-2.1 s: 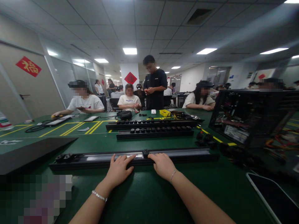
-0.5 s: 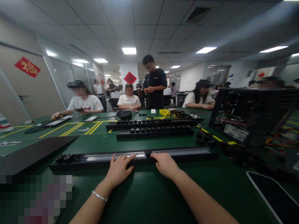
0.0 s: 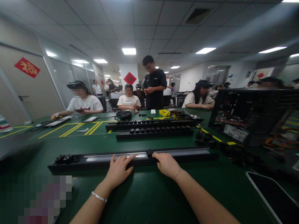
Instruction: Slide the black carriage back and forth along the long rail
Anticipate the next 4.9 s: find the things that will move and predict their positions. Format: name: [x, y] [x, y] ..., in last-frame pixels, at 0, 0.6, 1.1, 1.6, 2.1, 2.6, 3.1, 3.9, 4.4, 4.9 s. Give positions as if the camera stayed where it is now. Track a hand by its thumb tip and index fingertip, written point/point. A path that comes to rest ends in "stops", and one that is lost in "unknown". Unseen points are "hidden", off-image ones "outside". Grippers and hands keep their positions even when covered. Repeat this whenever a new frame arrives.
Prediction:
black wheeled carriage: [150, 153] [151, 153] [153, 153] [155, 153] [156, 153] [157, 152] [159, 153] [161, 153] [163, 152] [164, 153]
right hand: [159, 163]/[152, 158] [163, 163]/[154, 157] [166, 162]/[155, 157] [166, 162]/[158, 157] [165, 162]/[159, 158] [168, 161]/[160, 157] [168, 161]/[161, 157] [171, 161]/[164, 157] [172, 161]/[166, 158] [173, 161]/[167, 157]

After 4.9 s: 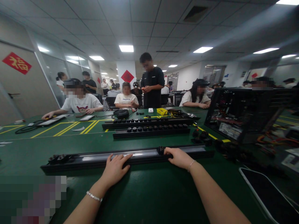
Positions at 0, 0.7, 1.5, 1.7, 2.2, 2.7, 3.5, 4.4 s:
black wheeled carriage: [161, 151] [163, 150] [164, 150] [164, 150] [165, 150] [166, 150] [169, 149] [172, 150]
right hand: [170, 159]/[164, 155] [171, 158]/[167, 156] [172, 159]/[166, 156] [174, 159]/[167, 155] [173, 159]/[168, 155] [175, 159]/[169, 155] [177, 158]/[172, 155] [179, 158]/[176, 155]

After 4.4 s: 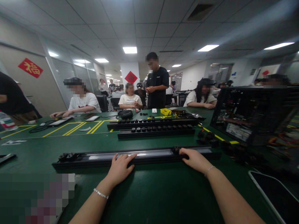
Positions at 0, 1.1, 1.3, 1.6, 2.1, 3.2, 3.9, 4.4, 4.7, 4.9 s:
black wheeled carriage: [176, 151] [182, 150] [183, 150] [185, 150] [188, 150] [193, 148] [197, 148] [199, 148] [201, 148] [203, 147]
right hand: [184, 159]/[181, 156] [188, 158]/[186, 156] [188, 157]/[187, 156] [191, 156]/[189, 156] [195, 155]/[192, 156] [187, 147]/[190, 142] [192, 147]/[193, 142] [195, 146]/[196, 146] [197, 147]/[198, 146] [198, 147]/[200, 146]

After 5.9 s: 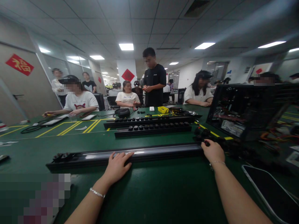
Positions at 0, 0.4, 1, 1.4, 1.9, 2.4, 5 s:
black wheeled carriage: [206, 144] [209, 143] [211, 143] [216, 143] [222, 143] [220, 143] hidden
left hand: [129, 163]/[133, 153] [129, 163]/[133, 153] [129, 163]/[133, 153] [129, 163]/[133, 153] [129, 163]/[133, 153] [130, 161]/[133, 153] [89, 153]/[71, 154]
right hand: [203, 142]/[204, 141] [206, 142]/[207, 140] [208, 142]/[210, 140] [211, 141]/[214, 140] [219, 142]/[221, 140] [221, 146]/[217, 141] [173, 146]/[169, 144]

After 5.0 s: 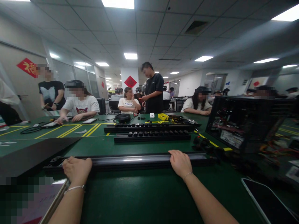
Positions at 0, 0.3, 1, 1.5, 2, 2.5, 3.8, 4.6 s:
black wheeled carriage: [65, 160] [67, 160] [72, 159] [80, 159] [88, 156] [89, 156] [94, 156] [96, 156]
left hand: [87, 158]/[69, 158] [87, 157]/[70, 157] [88, 157]/[70, 156] [89, 157]/[77, 156] [94, 156]/[84, 153] [92, 156]/[88, 154] [98, 155]/[91, 151] [100, 155]/[96, 151]

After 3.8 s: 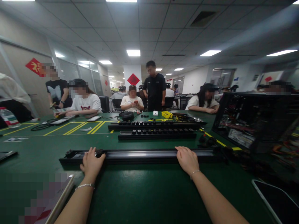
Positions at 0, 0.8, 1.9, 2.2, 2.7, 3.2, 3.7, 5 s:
black wheeled carriage: [99, 153] [101, 153] [104, 153] [105, 153] [106, 153] [107, 153] [109, 154] [113, 153]
left hand: [103, 153]/[96, 148] [105, 153]/[101, 149] [107, 154]/[106, 150] [109, 154]/[106, 150] [109, 154]/[106, 149] [110, 154]/[108, 150] [111, 154]/[109, 150] [114, 156]/[114, 151]

